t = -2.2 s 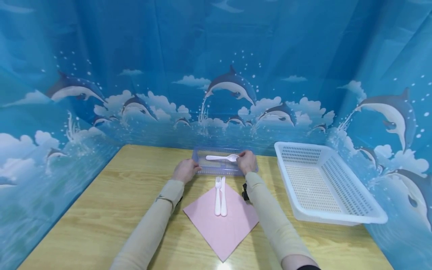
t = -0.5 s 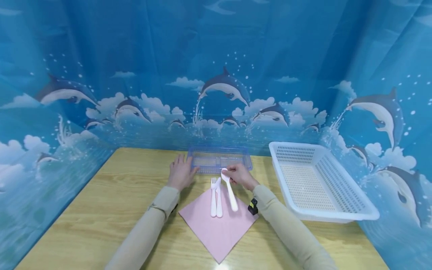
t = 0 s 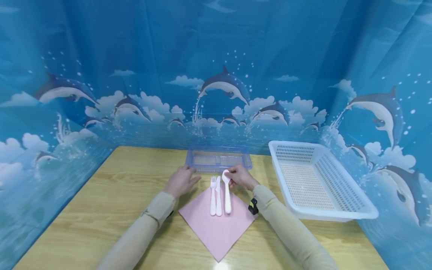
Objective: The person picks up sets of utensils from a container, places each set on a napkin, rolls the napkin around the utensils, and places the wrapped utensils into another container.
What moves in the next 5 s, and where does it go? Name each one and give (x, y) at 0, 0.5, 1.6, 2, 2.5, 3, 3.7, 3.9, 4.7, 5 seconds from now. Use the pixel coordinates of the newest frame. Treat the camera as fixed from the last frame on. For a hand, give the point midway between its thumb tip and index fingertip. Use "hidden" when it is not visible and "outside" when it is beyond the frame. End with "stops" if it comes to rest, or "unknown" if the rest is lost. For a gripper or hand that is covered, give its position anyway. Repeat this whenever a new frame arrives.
pink napkin: (219, 222) (219, 222) (219, 222) (219, 222) (219, 222) (219, 222) (221, 223) (221, 223) (216, 212) (217, 207)
left hand: (198, 176) (199, 209) (194, 219) (194, 219) (195, 221) (202, 236) (202, 233) (202, 232) (203, 214) (206, 205)
right hand: (224, 177) (225, 180) (223, 181) (224, 181) (226, 185) (227, 195) (222, 207) (223, 211) (227, 219) (229, 211)

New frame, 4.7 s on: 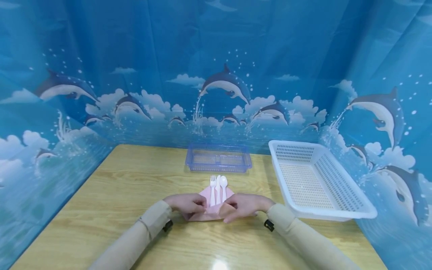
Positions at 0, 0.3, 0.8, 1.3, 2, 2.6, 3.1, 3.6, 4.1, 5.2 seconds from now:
pink napkin: (216, 211) (217, 206) (218, 202) (218, 203) (218, 203) (219, 202) (221, 204) (229, 206) (230, 207) (224, 204)
left hand: (203, 213) (206, 204) (204, 203) (205, 199) (208, 198) (208, 195) (216, 195) (226, 206) (225, 204) (224, 201)
right hand: (227, 218) (228, 210) (231, 203) (229, 199) (228, 196) (226, 195) (225, 194) (225, 194) (228, 199) (230, 207)

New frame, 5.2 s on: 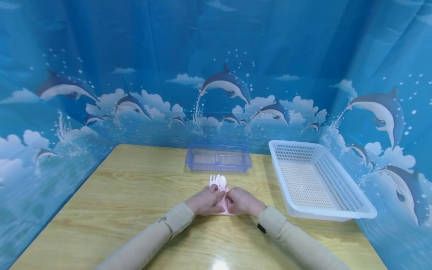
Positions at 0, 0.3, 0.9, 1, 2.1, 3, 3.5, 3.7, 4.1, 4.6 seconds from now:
pink napkin: (223, 204) (224, 204) (224, 204) (224, 204) (226, 204) (223, 202) (219, 204) (219, 204) (215, 206) (213, 203)
left hand: (224, 201) (224, 201) (225, 202) (225, 202) (225, 203) (226, 204) (220, 208) (220, 207) (218, 197) (211, 205)
right hand: (230, 206) (232, 207) (229, 207) (227, 206) (230, 203) (220, 203) (217, 200) (217, 197) (217, 202) (214, 204)

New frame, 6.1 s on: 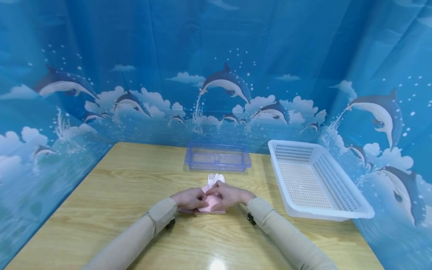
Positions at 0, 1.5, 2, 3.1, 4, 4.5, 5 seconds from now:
left hand: (205, 207) (204, 206) (203, 207) (196, 205) (211, 203) (212, 203) (218, 209)
right hand: (207, 203) (207, 200) (206, 201) (206, 201) (207, 200) (212, 198) (215, 193)

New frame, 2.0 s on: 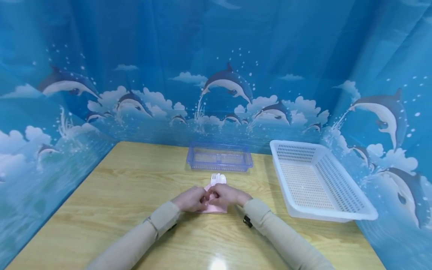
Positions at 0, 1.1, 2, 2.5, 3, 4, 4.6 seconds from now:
left hand: (205, 207) (197, 205) (212, 203) (214, 203) (219, 209) (213, 199) (215, 204)
right hand: (207, 201) (207, 201) (208, 200) (213, 198) (217, 193) (224, 209) (224, 210)

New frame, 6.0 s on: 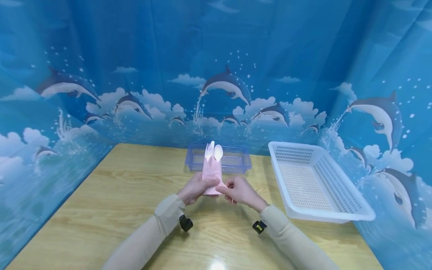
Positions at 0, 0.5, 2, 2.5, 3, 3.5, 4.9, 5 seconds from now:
white plastic spoon: (218, 154) (218, 156) (214, 158) (215, 159) (214, 159) (212, 157) (208, 153) (208, 153)
right hand: (220, 193) (220, 192) (221, 192) (221, 193) (222, 192) (220, 188) (219, 184) (220, 183)

